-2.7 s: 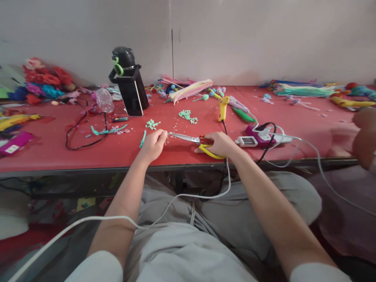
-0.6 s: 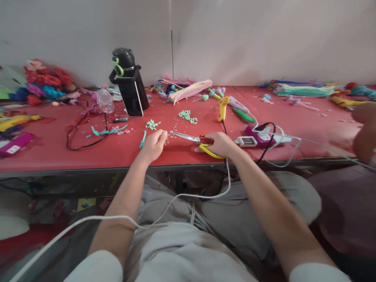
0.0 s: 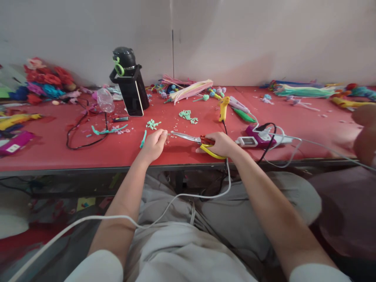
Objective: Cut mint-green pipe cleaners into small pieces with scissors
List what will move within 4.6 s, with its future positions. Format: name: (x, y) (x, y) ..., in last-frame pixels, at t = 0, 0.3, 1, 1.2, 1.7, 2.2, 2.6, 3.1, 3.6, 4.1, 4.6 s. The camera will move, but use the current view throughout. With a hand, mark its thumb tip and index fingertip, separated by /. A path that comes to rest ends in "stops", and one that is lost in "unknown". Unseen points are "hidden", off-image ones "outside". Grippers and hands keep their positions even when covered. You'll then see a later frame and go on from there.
small mint-green pipe cleaner piece: (169, 132) (169, 133) (169, 132) (169, 133) (169, 132) (169, 132) (168, 132) (167, 132) (167, 132) (160, 125) hidden
left hand: (129, 125)/(126, 136) (129, 125)/(128, 135) (129, 126)/(128, 135) (129, 126)/(128, 135) (129, 126)/(128, 135) (129, 126)/(127, 135) (130, 125)/(128, 135) (130, 125)/(128, 136) (129, 125)/(127, 137) (120, 120)/(120, 130) (123, 110)/(123, 111)

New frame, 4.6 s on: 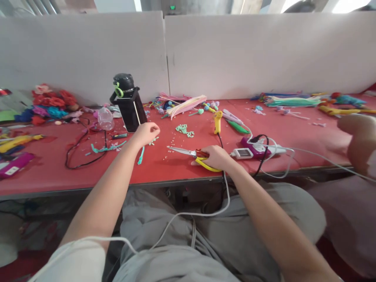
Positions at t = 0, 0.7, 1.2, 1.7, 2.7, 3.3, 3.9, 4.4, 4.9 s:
scissors with yellow and red handles: (196, 154) (196, 155) (196, 156) (196, 156) (197, 142) (191, 134) (194, 134) (193, 135) (193, 151)
small mint-green pipe cleaner piece: hidden hidden hidden (177, 126) (167, 140) (181, 146) (183, 148) (182, 147) (162, 144)
left hand: (121, 126)/(122, 127) (137, 124)/(139, 122) (135, 125)/(138, 124) (137, 122)/(140, 120) (129, 133)/(127, 143) (144, 138)/(143, 148) (148, 141)/(144, 147) (142, 141)/(141, 148) (123, 139)/(121, 148)
right hand: (153, 157)/(168, 155) (152, 158)/(167, 155) (152, 158)/(167, 155) (152, 158)/(166, 155) (151, 145)/(166, 149) (143, 145)/(156, 143) (145, 147)/(156, 143) (144, 144)/(156, 144) (151, 156)/(166, 153)

